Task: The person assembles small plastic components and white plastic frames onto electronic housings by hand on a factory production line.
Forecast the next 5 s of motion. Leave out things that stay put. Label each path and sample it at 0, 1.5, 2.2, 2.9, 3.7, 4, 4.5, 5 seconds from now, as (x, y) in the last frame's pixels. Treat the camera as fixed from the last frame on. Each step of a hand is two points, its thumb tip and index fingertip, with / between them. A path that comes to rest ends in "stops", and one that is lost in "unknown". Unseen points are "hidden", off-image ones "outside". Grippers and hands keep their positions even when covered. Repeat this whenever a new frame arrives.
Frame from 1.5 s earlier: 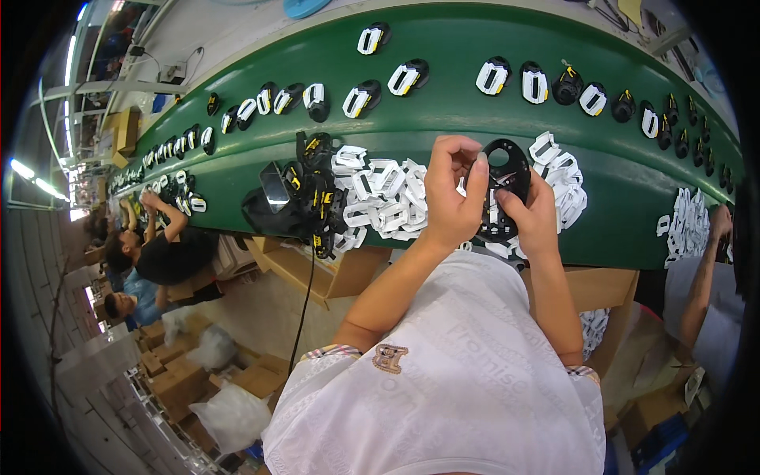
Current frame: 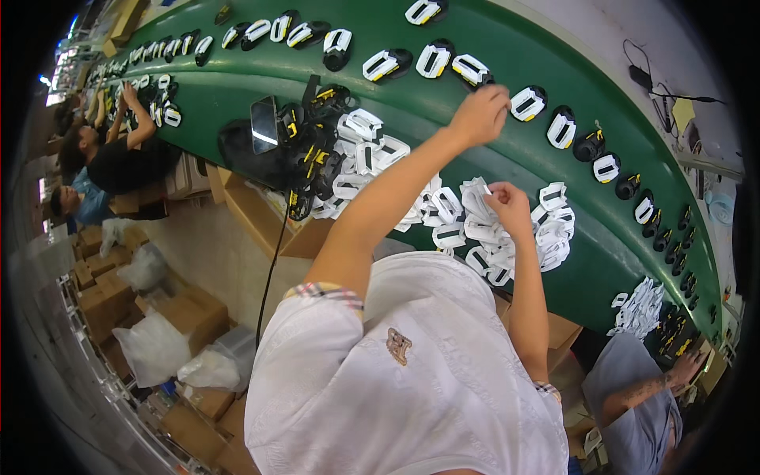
black and yellow housing: (589, 145) (589, 145) (589, 145) (589, 145) (581, 129) (567, 208) (550, 246) (543, 285)
white plastic frame: (479, 197) (523, 257) (515, 275) (569, 219) (588, 237) (589, 237) (553, 252) (551, 285)
left hand: (506, 114)/(509, 107) (522, 224)/(514, 238) (522, 245)/(511, 252) (554, 210)/(543, 214) (582, 144)/(573, 115) (564, 180)/(565, 185) (555, 240)/(558, 225) (546, 272)/(543, 256)
right hand: (490, 198)/(495, 188) (549, 231)/(536, 241) (527, 258)/(524, 261) (553, 223)/(552, 227) (577, 252)/(589, 237) (592, 241)/(601, 221) (563, 243)/(569, 223) (557, 275)/(556, 262)

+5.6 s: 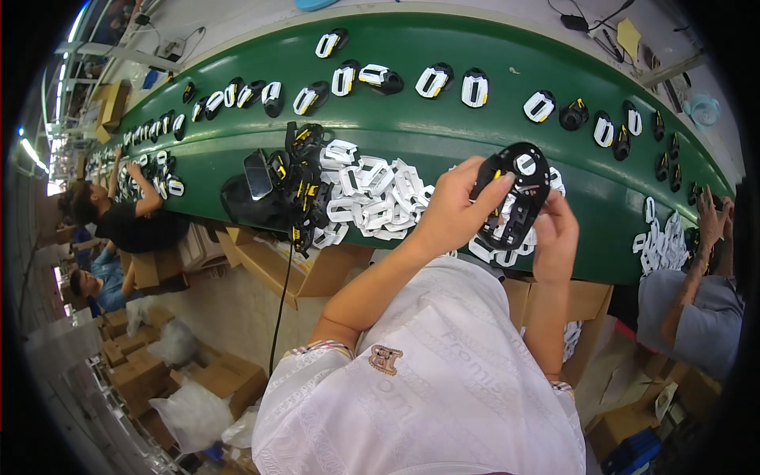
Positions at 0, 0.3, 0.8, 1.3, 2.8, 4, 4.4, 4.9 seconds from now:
black and yellow housing: (512, 195) (515, 190) (509, 161) (467, 151) (458, 76) stops
white plastic frame: (506, 211) (510, 193) (506, 147) (463, 153) (457, 79) stops
white plastic frame: hidden hidden hidden hidden (432, 184) (485, 208) (485, 209) (492, 209)
left hand: (509, 181)/(514, 182) (502, 173)/(500, 145) (499, 175)/(493, 151) (462, 159)/(456, 153) (422, 177)/(427, 168) (475, 180)/(475, 192) (475, 189)/(477, 203) (486, 188)/(484, 204)
right hand: (537, 211)/(533, 186) (525, 218)/(517, 192) (508, 200)/(507, 177) (488, 174)/(488, 171) (459, 167)/(447, 177) (493, 184)/(488, 199) (498, 194)/(491, 211) (504, 186)/(499, 210)

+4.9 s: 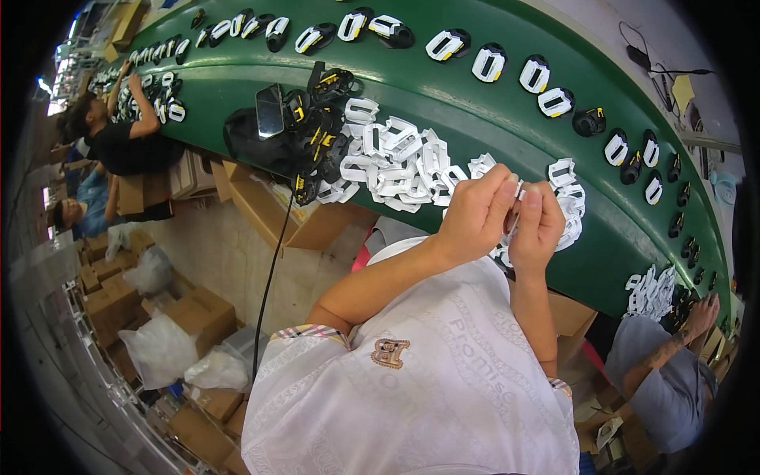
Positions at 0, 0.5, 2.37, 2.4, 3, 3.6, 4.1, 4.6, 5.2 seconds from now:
black and yellow housing: (337, 83) (337, 83) (337, 83) (337, 83) (345, 83) (327, 93) (516, 203) (523, 239) (543, 215)
white plastic frame: (515, 208) (519, 210) (514, 220) (518, 220) (487, 220) (492, 215) (551, 231) (554, 251) (558, 224)
left hand: (516, 185)/(509, 200) (519, 184)/(514, 199) (480, 149)/(475, 157) (462, 135)/(458, 141) (347, 96)/(350, 72) (326, 105)/(322, 85) (494, 210)/(510, 174) (517, 248)/(525, 224) (541, 207)/(541, 178)
right hand: (534, 190)/(521, 210) (538, 192)/(524, 210) (548, 198)/(532, 203) (550, 200)/(536, 202) (495, 215)/(495, 213) (500, 216)/(503, 210) (573, 228)/(574, 206) (570, 244)/(571, 218) (583, 222)/(587, 196)

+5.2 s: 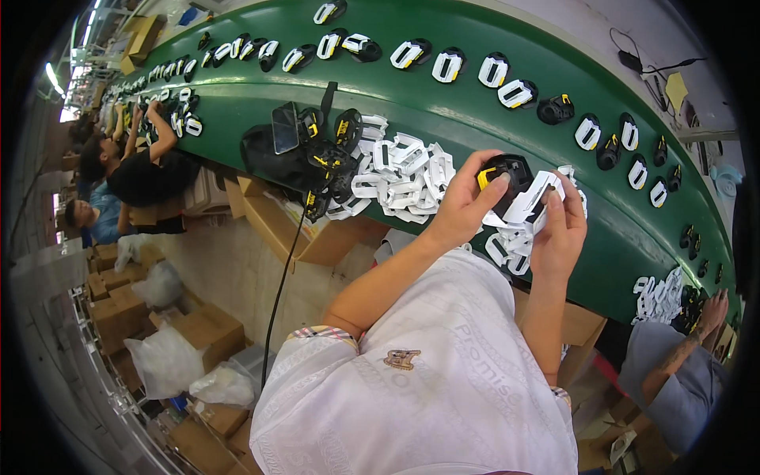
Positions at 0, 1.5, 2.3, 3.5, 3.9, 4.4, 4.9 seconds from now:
black and yellow housing: (503, 180) (527, 218) (542, 220) (563, 230) (569, 230) (538, 200) (458, 65)
white plastic frame: (532, 202) (532, 230) (535, 232) (557, 247) (562, 245) (541, 212) (459, 55)
left hand: (508, 181)/(508, 160) (538, 209)/(536, 197) (516, 170)/(532, 199) (531, 210)/(528, 178) (536, 206)/(531, 182) (518, 190)/(521, 171) (450, 95)/(453, 78)
right hand: (555, 196)/(557, 173) (550, 208)/(556, 182) (538, 251)/(529, 236) (540, 230)/(544, 205) (544, 234)/(547, 207) (530, 222)/(534, 206) (609, 391)/(628, 435)

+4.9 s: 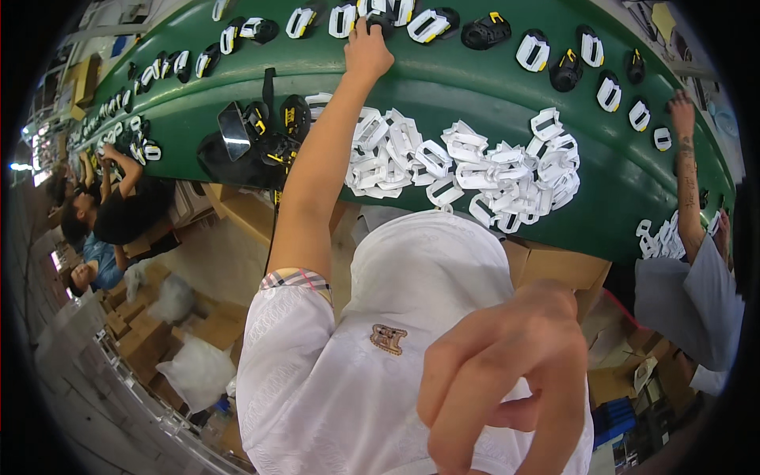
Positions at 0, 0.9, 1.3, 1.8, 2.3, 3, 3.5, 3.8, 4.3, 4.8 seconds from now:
black and yellow housing: (376, 17) (317, 11) stops
black and yellow housing: (486, 31) (486, 31) (486, 31) (486, 31) (486, 31) (486, 31) (486, 31) (486, 31) (451, 20) (488, 136)
white plastic frame: (373, 6) (312, 3) stops
white plastic frame: hidden (512, 179) (503, 193) (498, 226) (499, 243) (503, 252) (504, 228) (505, 191) (519, 148) (519, 139)
left hand: (380, 48)/(378, 30) (497, 173)/(490, 125) (471, 213)/(487, 154) (499, 180)/(495, 188) (502, 184)/(504, 187) (513, 196)/(509, 203) (508, 182)/(507, 189) (506, 152)/(499, 166) (460, 32)/(439, 6) (486, 112)/(491, 119)
right hand: (498, 433)/outside (543, 183)/(526, 170) (515, 183)/(501, 177) (509, 189)/(502, 193) (539, 192)/(512, 203) (543, 209)/(516, 212) (539, 188)/(517, 206) (528, 170)/(512, 188) (541, 159)/(529, 162) (544, 134)/(548, 109)

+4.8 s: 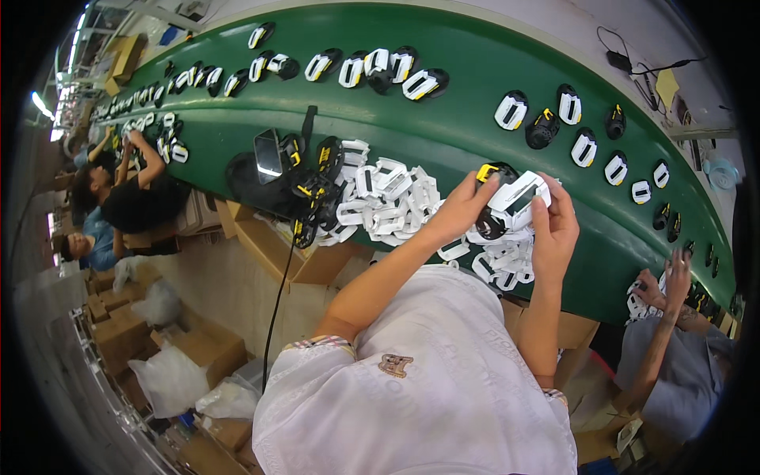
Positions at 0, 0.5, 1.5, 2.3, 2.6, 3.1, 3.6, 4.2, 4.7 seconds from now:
black and yellow housing: (495, 196) (508, 242) (534, 265) (544, 281) (495, 240) (460, 97) (454, 93) stops
white plastic frame: (520, 198) (523, 257) (524, 313) (536, 313) (494, 253) (462, 87) (455, 85) stops
white plastic frame: hidden hidden hidden hidden hidden hidden (515, 207) (520, 247) (532, 264)
left hand: (495, 176)/(497, 182) (515, 222)/(510, 215) (531, 210)/(533, 204) (516, 223)/(526, 207) (494, 208)/(492, 197) (459, 130)/(458, 113) (508, 166)/(503, 196) (522, 229)/(517, 227) (540, 228)/(532, 240)
right hand: (540, 196)/(545, 176) (535, 224)/(547, 199) (545, 259)/(564, 223) (524, 250)/(530, 220) (502, 241)/(500, 234) (504, 206)/(509, 197) (520, 207)/(516, 201) (537, 235)/(524, 239) (555, 241)/(543, 247)

